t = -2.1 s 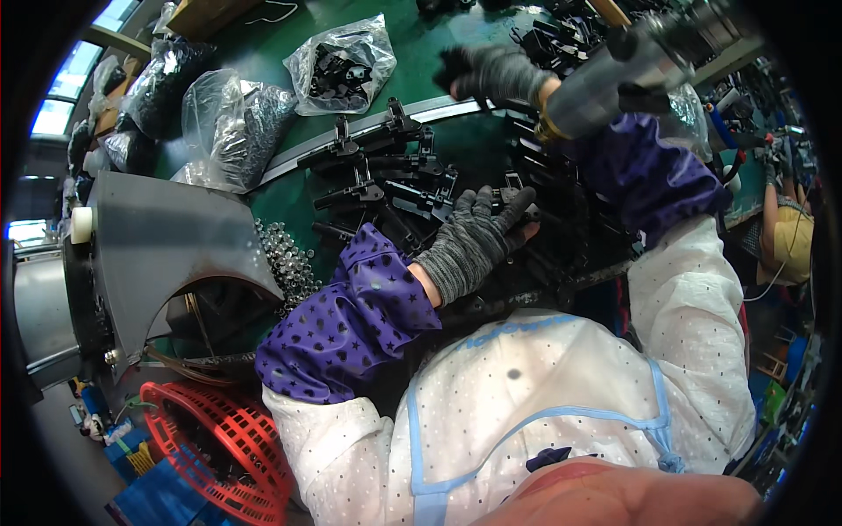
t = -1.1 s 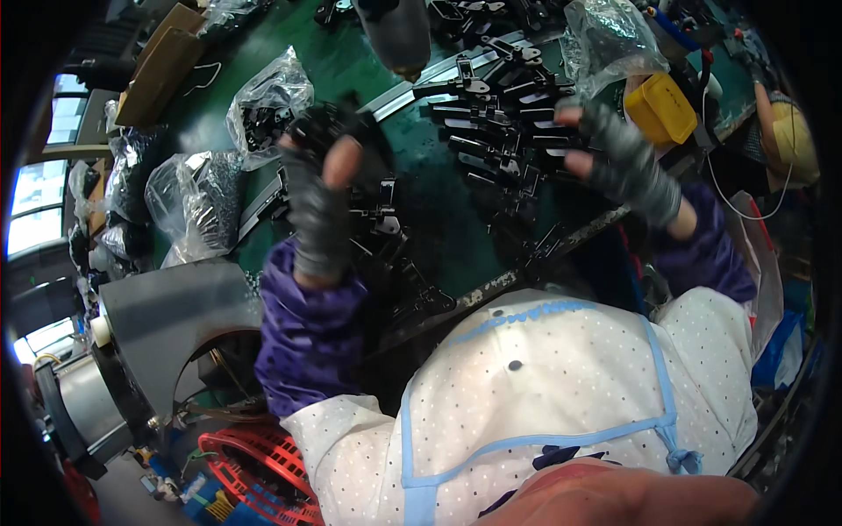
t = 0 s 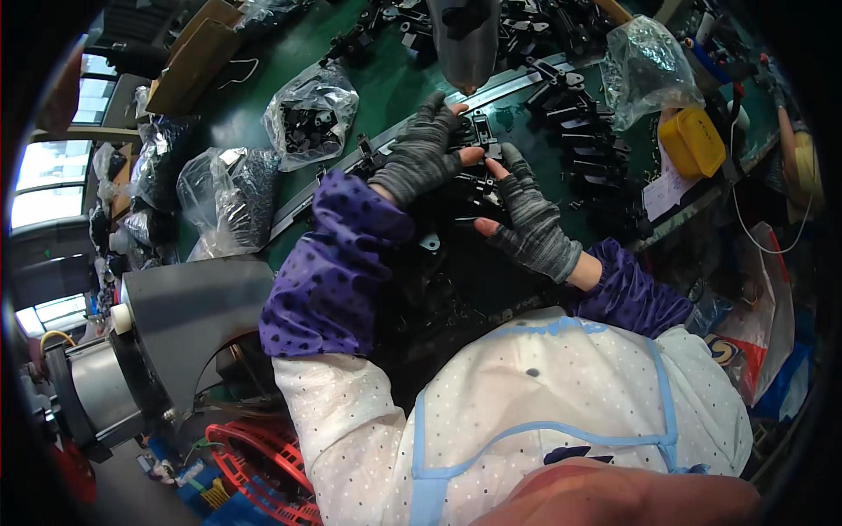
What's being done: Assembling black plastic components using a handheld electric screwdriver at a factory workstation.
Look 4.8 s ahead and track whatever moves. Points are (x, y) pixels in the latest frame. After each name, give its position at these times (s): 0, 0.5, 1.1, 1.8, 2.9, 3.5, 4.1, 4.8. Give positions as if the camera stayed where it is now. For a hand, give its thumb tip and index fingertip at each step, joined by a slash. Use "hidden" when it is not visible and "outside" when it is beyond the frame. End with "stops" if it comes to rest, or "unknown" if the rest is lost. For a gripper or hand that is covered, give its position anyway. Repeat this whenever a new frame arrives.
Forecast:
silver powered screwdriver: (464, 33) (464, 33) (464, 33) (464, 33) (464, 33) (499, 30) (450, 35) (412, 45)
black latch assembly: hidden (445, 135) (445, 135) (445, 135) (453, 115) stops
left hand: (473, 150)/(462, 109) (347, 107)/(341, 93) (342, 127)/(345, 100) (343, 108)/(335, 98) (452, 128)/(449, 109) (457, 122)/(439, 117) stops
right hand: (479, 222)/(492, 160) (651, 177)/(645, 157) (645, 181)/(641, 170) (641, 174)/(639, 166) (476, 94)/(472, 96) (520, 79)/(474, 28) (436, 40)/(431, 30) (390, 44)/(381, 42)

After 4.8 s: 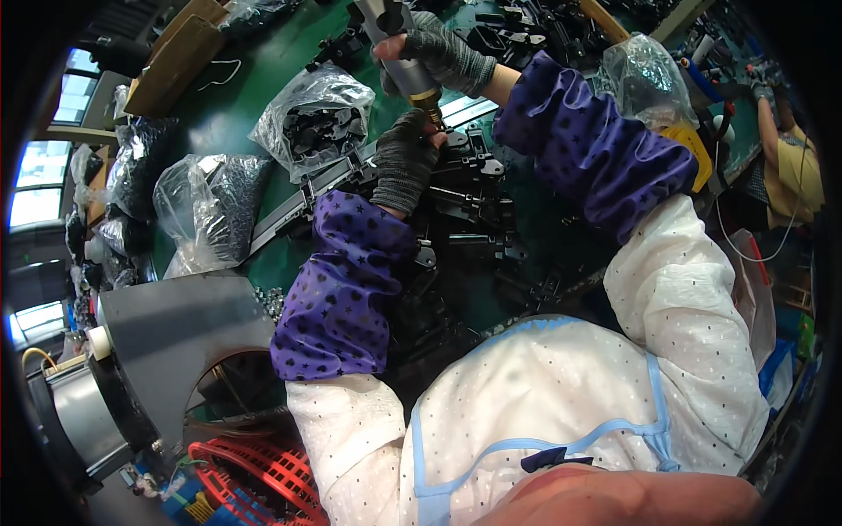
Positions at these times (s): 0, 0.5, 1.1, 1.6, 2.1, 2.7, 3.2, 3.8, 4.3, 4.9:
silver powered screwdriver: (401, 53) (447, 23) (552, 80) (552, 80) (552, 80) (552, 80) (476, 60) (494, 69) (470, 61) (466, 50)
left hand: (443, 136)/(428, 129) (386, 120)/(373, 114) (343, 129)/(330, 122) (469, 142)/(472, 131) (463, 161)/(457, 143) (462, 167)/(461, 149) (470, 165)/(458, 154) (479, 162)/(467, 154) (481, 161)/(469, 152) (473, 156)/(459, 151)
right hand: (382, 52)/(371, 48) (462, 72)/(450, 25) (553, 200)/(538, 181) (541, 149)/(534, 140) (484, 143)/(477, 139) (479, 155)/(475, 150) (491, 101)/(477, 45) (495, 74)/(488, 48) (468, 54)/(448, 50) (468, 63)/(443, 33)

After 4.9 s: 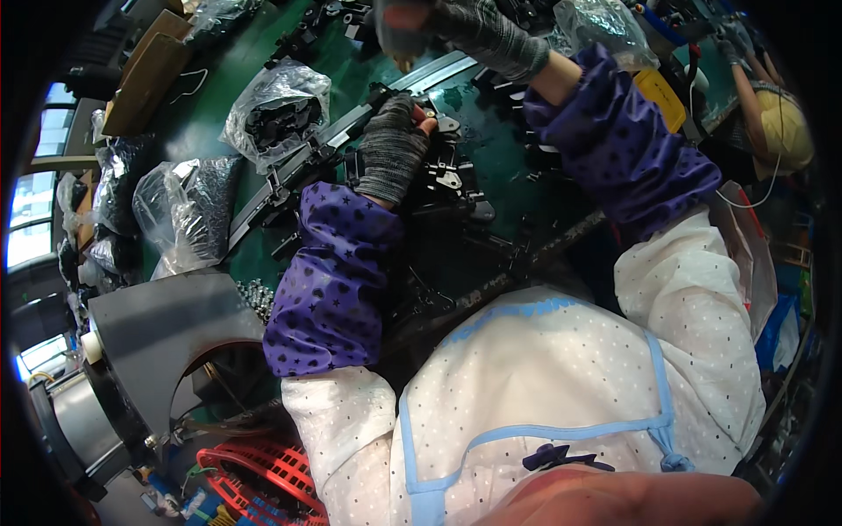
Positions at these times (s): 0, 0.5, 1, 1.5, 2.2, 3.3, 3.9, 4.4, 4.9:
silver powered screwdriver: (405, 20) (432, 40) (432, 40) (432, 40) (432, 40) (466, 61) (446, 62) (496, 32) (463, 23)
black latch assembly: (442, 176) (442, 176) (442, 176) (447, 165) (452, 153) (452, 165) (450, 164) (433, 165) (433, 165)
left hand: (432, 122)/(418, 120) (422, 182)/(427, 150) (322, 113)/(305, 104) (385, 123)/(381, 100) (439, 163)/(434, 147) (453, 162)/(438, 150) (451, 163)/(438, 151) (131, 413)/(68, 355) (232, 109)/(226, 101)
right hand: (395, 26)/(377, 6) (522, 177)/(511, 169) (526, 147)/(511, 133) (402, 133)/(405, 99) (453, 141)/(448, 140) (448, 71)/(428, 44) (409, 82)/(415, 59) (576, 40)/outside (539, 175)/(533, 168)

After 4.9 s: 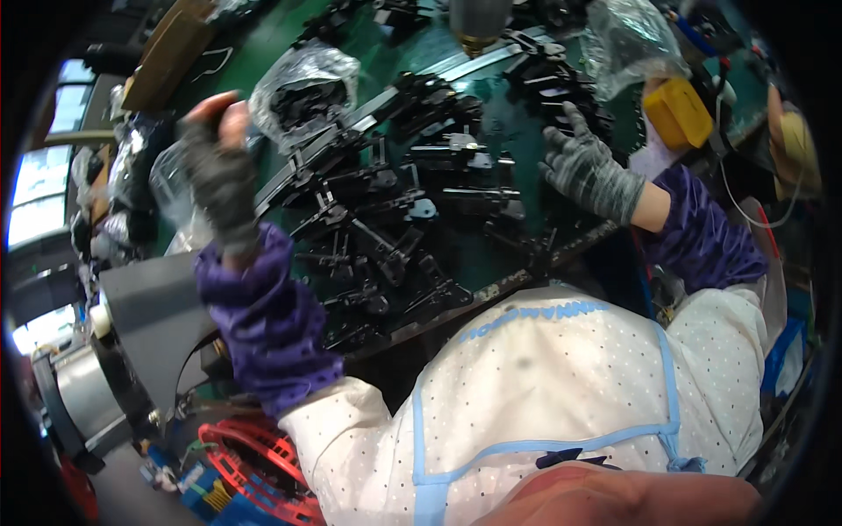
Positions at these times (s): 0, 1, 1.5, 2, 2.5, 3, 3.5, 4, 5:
silver powered screwdriver: (479, 16) (479, 16) (479, 16) (430, 23) (547, 97) (504, 95) (498, 98) (496, 104) (471, 18)
black latch assembly: (487, 199) (487, 199) (493, 203) (493, 203) (498, 205) (498, 208) (499, 214) (497, 218) (483, 219)
left hand: (237, 106)/(231, 98) (474, 195)/(472, 178) (485, 207)/(485, 194) (489, 205)/(483, 192) (498, 204)/(494, 179) (498, 205)/(497, 182) (498, 208)/(497, 184) (497, 210)/(496, 188) (314, 109)/(314, 97)
right hand: (556, 174)/(550, 167) (539, 173)/(525, 163) (501, 199)/(495, 189) (404, 20)/outside (533, 138)/(504, 83) (478, 149)/(457, 108) (466, 150)/(458, 109) (456, 159)/(455, 120) (571, 230)/(567, 205)

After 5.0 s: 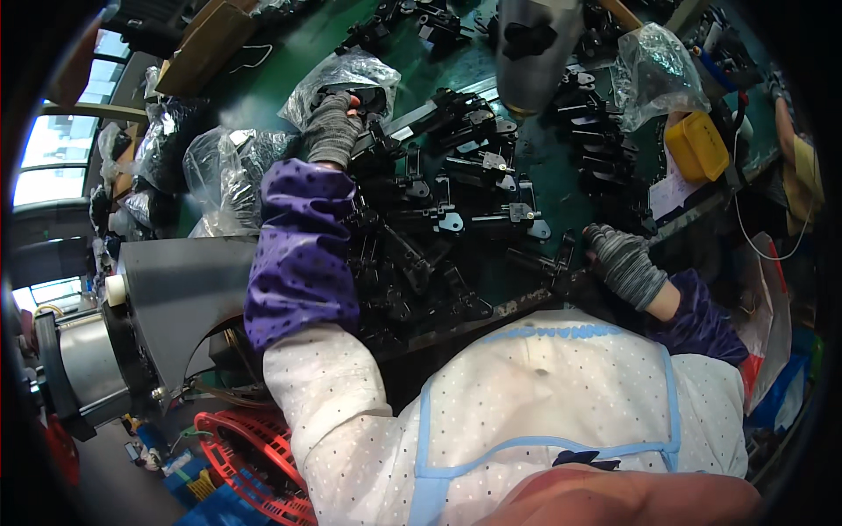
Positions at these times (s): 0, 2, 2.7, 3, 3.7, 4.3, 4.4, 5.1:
silver powered screwdriver: (535, 50) (510, 44) (613, 177) (620, 188) (507, 20) stops
black latch assembly: (447, 110) (447, 110) (447, 110) (447, 110) (447, 110) (471, 78) (473, 56) hidden
black latch assembly: (476, 131) (476, 131) (476, 131) (476, 131) (476, 131) (481, 106) (480, 80) hidden
black latch assembly: (482, 170) (482, 170) (482, 170) (482, 170) (482, 170) (487, 134) (481, 111) hidden
black latch assembly: (546, 266) (563, 262) (551, 267) (555, 266) (550, 251) (551, 184) (543, 158) hidden
left hand: (382, 102)/(384, 92) (565, 261)/(564, 246) (550, 258)/(548, 251) (552, 258)/(550, 250) (553, 278)/(562, 229) (544, 192)/(553, 163) (537, 169)/(544, 141) (428, 228)/(416, 167)
right hand: (596, 255)/(596, 232) (533, 59)/(519, 16) (572, 218)/(569, 160) (581, 231)/(590, 164) (565, 112)/(520, 73) (486, 114)/(471, 75) (484, 85)/(479, 57) (428, 117)/(406, 79)

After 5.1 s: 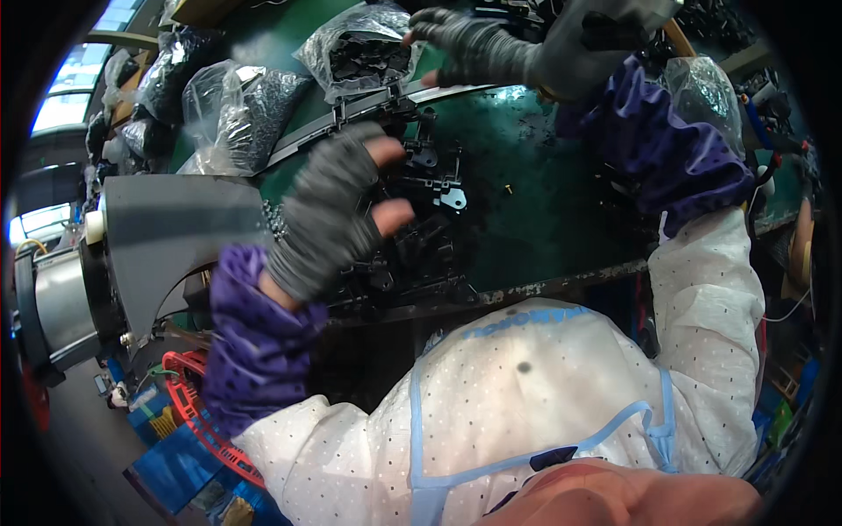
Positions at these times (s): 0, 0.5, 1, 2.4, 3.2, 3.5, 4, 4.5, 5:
silver powered screwdriver: (599, 39) (599, 39) (599, 39) (599, 39) (599, 39) (599, 39) (599, 39) (599, 39) (510, 1)
black latch assembly: (434, 191) (461, 186) (507, 154) stops
black latch assembly: (414, 155) (464, 159) (502, 119) stops
black latch assembly: (421, 237) (431, 223) (509, 220) stops
black latch assembly: (441, 283) (464, 281) (525, 266) stops
left hand: (409, 218)/(402, 146) (460, 295)/(478, 266) (476, 230)/(510, 205) (412, 51)/(404, 41) (395, 123)/(390, 106) (405, 70)/(398, 57) (462, 88)/(457, 71) (472, 86)/(459, 77) (486, 86)/(472, 81)
right hand: (426, 85)/(406, 40) (429, 159)/(403, 112) (593, 133)/(579, 92) (657, 113)/(656, 97) outside (563, 34)/(549, 36) (494, 54)/(482, 49) (494, 70)/(483, 39) outside

